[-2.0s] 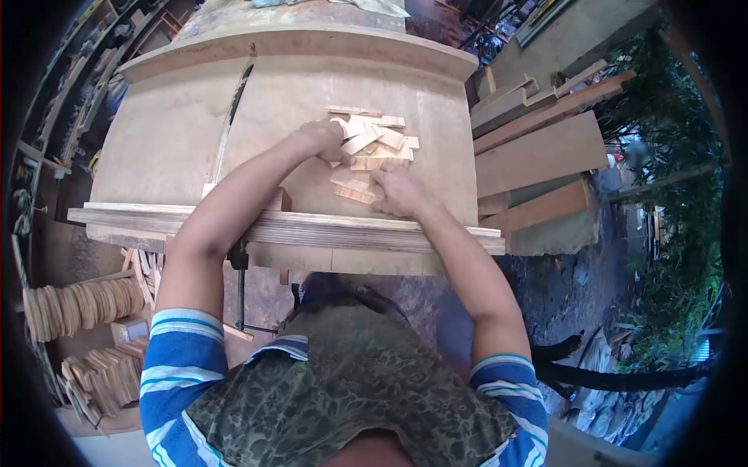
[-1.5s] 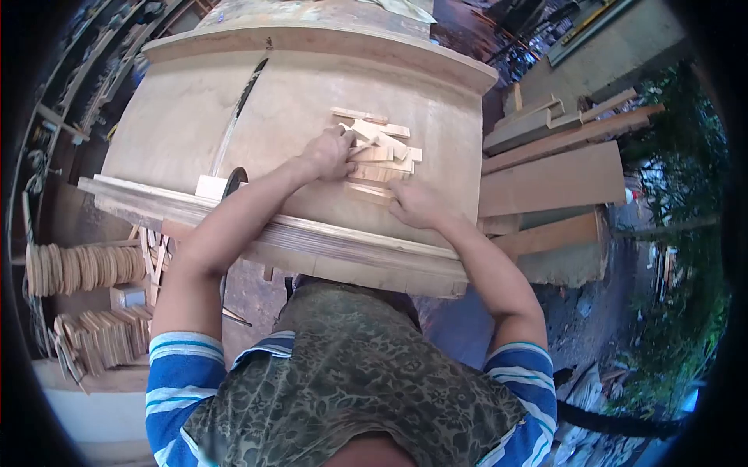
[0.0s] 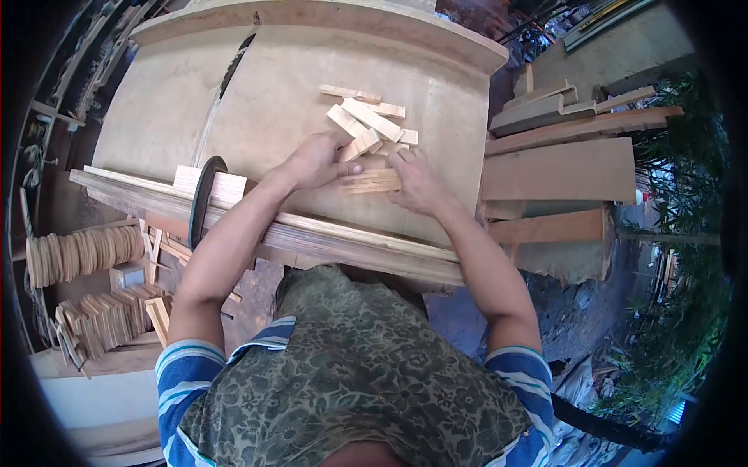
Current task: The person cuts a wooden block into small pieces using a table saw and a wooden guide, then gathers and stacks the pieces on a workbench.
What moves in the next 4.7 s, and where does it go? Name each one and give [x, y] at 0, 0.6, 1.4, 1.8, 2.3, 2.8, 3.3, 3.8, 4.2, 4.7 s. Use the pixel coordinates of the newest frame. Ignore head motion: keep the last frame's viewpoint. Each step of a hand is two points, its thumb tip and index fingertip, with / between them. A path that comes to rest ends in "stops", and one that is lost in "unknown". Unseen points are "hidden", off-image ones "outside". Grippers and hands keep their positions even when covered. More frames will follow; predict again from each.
bunch of small wooden slats: [370, 180] [373, 183] [376, 189] [388, 192] [388, 191] [388, 193] [393, 201] stops
left hand: [359, 169]/[354, 147] [361, 204]/[369, 168] [337, 206]/[363, 169] [350, 203]/[360, 181] [354, 208]/[365, 181] [349, 210]/[369, 178] [357, 215]/[364, 190] [361, 220]/[368, 180] [362, 219]/[366, 175] [360, 217]/[364, 173]
right hand: [393, 195]/[393, 168] [395, 201]/[390, 157] [406, 201]/[403, 166] [415, 203]/[413, 170] [420, 198]/[428, 157] [423, 208]/[423, 171] [392, 160]/[401, 132] [391, 139]/[390, 123] [397, 163]/[391, 142] [405, 158]/[404, 136]

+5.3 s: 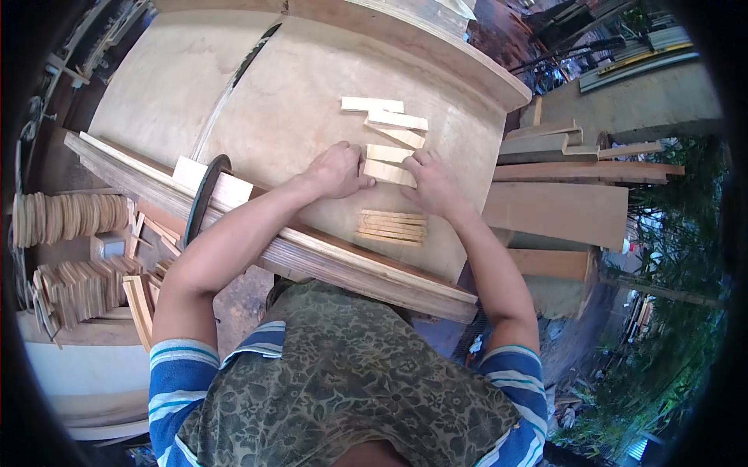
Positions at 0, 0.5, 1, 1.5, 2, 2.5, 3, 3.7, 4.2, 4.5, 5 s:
bunch of small wooden slats: [392, 226] [392, 226] [392, 226] [392, 226] [392, 226] [392, 226] [392, 226] [392, 226] [389, 214] [390, 207] [407, 193]
left hand: [370, 186]/[358, 164] [373, 180]/[369, 149] [372, 183]/[370, 147] [369, 177]/[369, 139] [368, 174]/[365, 141] [369, 175]/[369, 138] [368, 171]/[367, 132] [365, 185]/[368, 140] [364, 233]/[392, 170] [370, 228]/[395, 175] [388, 218]/[398, 160]
right hand: [404, 188]/[406, 165] [412, 178]/[415, 146] [406, 183]/[414, 150] [404, 171]/[414, 131] [406, 170]/[408, 129] [397, 169]/[406, 131] [397, 169]/[404, 137] [400, 186]/[403, 149] [403, 240]/[411, 171] [403, 239]/[412, 175] [446, 189]/[485, 140]

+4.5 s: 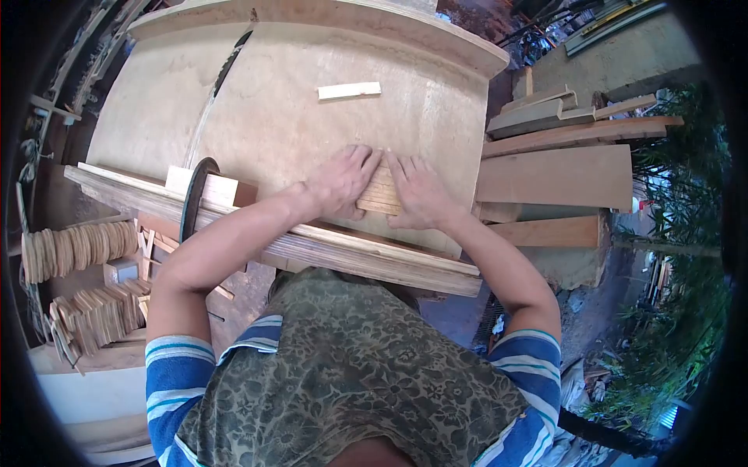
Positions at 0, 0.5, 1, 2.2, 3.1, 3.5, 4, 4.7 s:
bunch of small wooden slats: [379, 187] [395, 171] [393, 170] [421, 158] [391, 163] [388, 163] [426, 137] [411, 194]
left hand: [359, 210]/[377, 153] [377, 198]/[378, 138] [380, 196]/[378, 135] [414, 178]/[415, 124] [370, 185]/[378, 135] [369, 185]/[378, 135] [382, 159]/[368, 86] [412, 251]/[410, 155]
right hand: [395, 217]/[394, 151] [426, 157]/[460, 102] [396, 152]/[408, 116] [426, 124]/[425, 89] [412, 190]/[413, 135] [404, 190]/[403, 139] [428, 183]/[455, 118] [398, 254]/[405, 159]

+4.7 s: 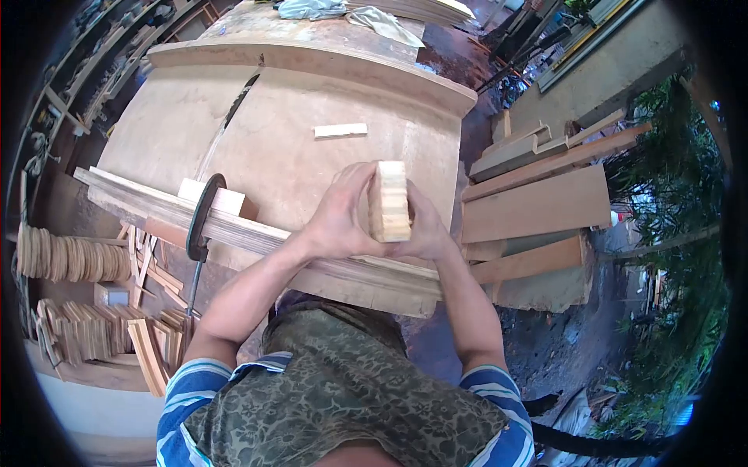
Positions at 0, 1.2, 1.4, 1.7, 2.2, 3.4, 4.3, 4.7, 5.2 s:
bunch of small wooden slats: [390, 201] [377, 200] [378, 199] [376, 195] [374, 196] [373, 201] [523, 275] [544, 215] [521, 114]
single small wooden slat: [340, 131] [340, 131] [340, 131] [340, 131] [340, 131] [340, 131] [340, 131] [340, 131] [357, 129]
left hand: [392, 242]/[387, 163] [343, 231]/[364, 169] [345, 225]/[363, 171] [347, 217]/[361, 171] [348, 220]/[361, 172] [354, 219]/[365, 179] [441, 241]/[419, 210] [363, 164]/[361, 141] [367, 134]/[357, 137]
right hand: [381, 250]/[385, 175] [403, 238]/[422, 189] [400, 241]/[415, 189] [396, 224]/[393, 171] [390, 222]/[390, 173] [376, 221]/[383, 175] [535, 273]/[518, 263] [554, 218]/[537, 207] [531, 113]/[513, 111]

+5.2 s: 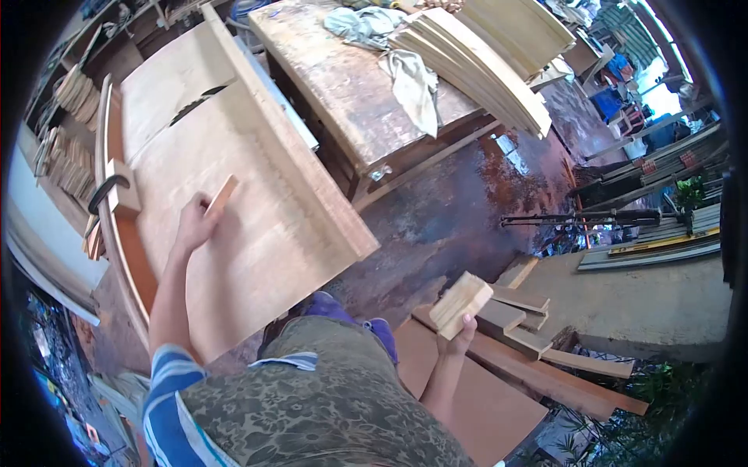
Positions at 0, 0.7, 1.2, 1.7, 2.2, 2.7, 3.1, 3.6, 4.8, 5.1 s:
bunch of small wooden slats: [460, 305] [388, 118] [435, 80] [444, 81] [445, 78] [417, 91] [422, 95] stops
single small wooden slat: [220, 198] [377, 164] [395, 91] [422, 77] [418, 75] [401, 101] stops
off-white rag: [413, 89] [413, 89] [415, 64] [411, 58] [412, 53] [435, 64] stops
left hand: [218, 210]/[212, 207] [381, 161]/[371, 161] [404, 97]/[399, 98] [424, 81]/[425, 85] [422, 78]/[417, 83] [412, 108]/[399, 106] [422, 103]/[395, 100] [428, 103]/[391, 99] [415, 109]/[398, 106] [414, 109]/[399, 106]
right hand: [467, 316]/[460, 290] [395, 119]/[383, 116] [439, 84]/[436, 73] [451, 88]/[444, 74] [447, 84]/[445, 72] [415, 106]/[430, 81] [433, 96]/[426, 88] stops

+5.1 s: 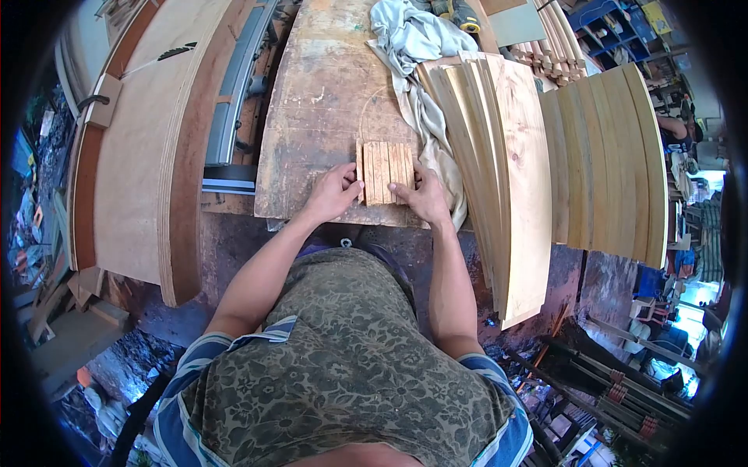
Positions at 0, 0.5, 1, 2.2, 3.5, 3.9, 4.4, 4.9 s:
left hand: [360, 185]/[354, 166] [363, 186]/[359, 167] [359, 186]/[357, 170] [368, 192]/[363, 176] [348, 190]/[345, 165] [342, 183]/[333, 144] [341, 200]/[344, 140] [345, 201]/[354, 136]
right hand: [394, 185]/[408, 162] [395, 185]/[407, 163] [393, 185]/[412, 159] [395, 184]/[405, 163] [363, 178]/[420, 156] [368, 204]/[398, 148] [378, 227]/[427, 176] [377, 227]/[428, 180]

